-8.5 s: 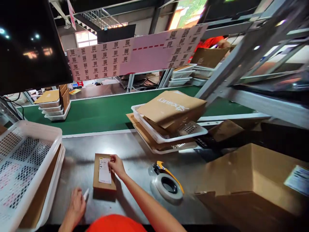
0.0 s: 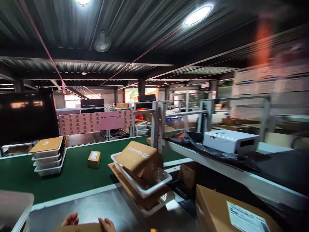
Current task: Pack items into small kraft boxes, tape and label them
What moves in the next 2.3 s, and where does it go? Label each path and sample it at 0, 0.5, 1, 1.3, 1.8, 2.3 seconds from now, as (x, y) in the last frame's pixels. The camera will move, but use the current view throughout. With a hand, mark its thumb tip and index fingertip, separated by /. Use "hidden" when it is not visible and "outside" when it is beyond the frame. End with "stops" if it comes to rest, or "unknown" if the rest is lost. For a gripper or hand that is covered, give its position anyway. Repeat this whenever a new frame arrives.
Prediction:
yellow tape dispenser with clear tape: hidden hidden (131, 228) (131, 228) outside outside

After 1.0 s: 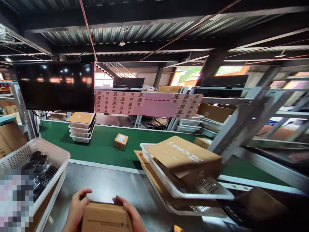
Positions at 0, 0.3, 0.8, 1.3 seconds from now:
small kraft box with fine print: (105, 219) (103, 222) outside outside
yellow tape dispenser with clear tape: (178, 229) (178, 229) outside outside
right hand: (123, 203)/(117, 196) (122, 223)/(119, 205) outside outside

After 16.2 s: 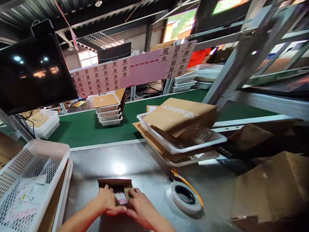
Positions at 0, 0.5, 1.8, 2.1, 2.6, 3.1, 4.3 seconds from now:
small kraft box with flaps: (115, 195) (117, 203) (121, 213) (122, 216) (115, 221) (118, 219) (123, 218)
yellow tape dispenser with clear tape: (185, 195) (185, 195) (143, 207) (134, 210) (137, 212) (138, 211) (130, 208)
left hand: (127, 210)/(118, 203) (120, 212)/(119, 191) (111, 211)/(112, 194) (108, 208)/(112, 195) (110, 195)/(118, 200) (113, 194)/(114, 203) (103, 205)/(102, 198)
right hand: (128, 211)/(127, 206) (126, 203)/(123, 185) unknown

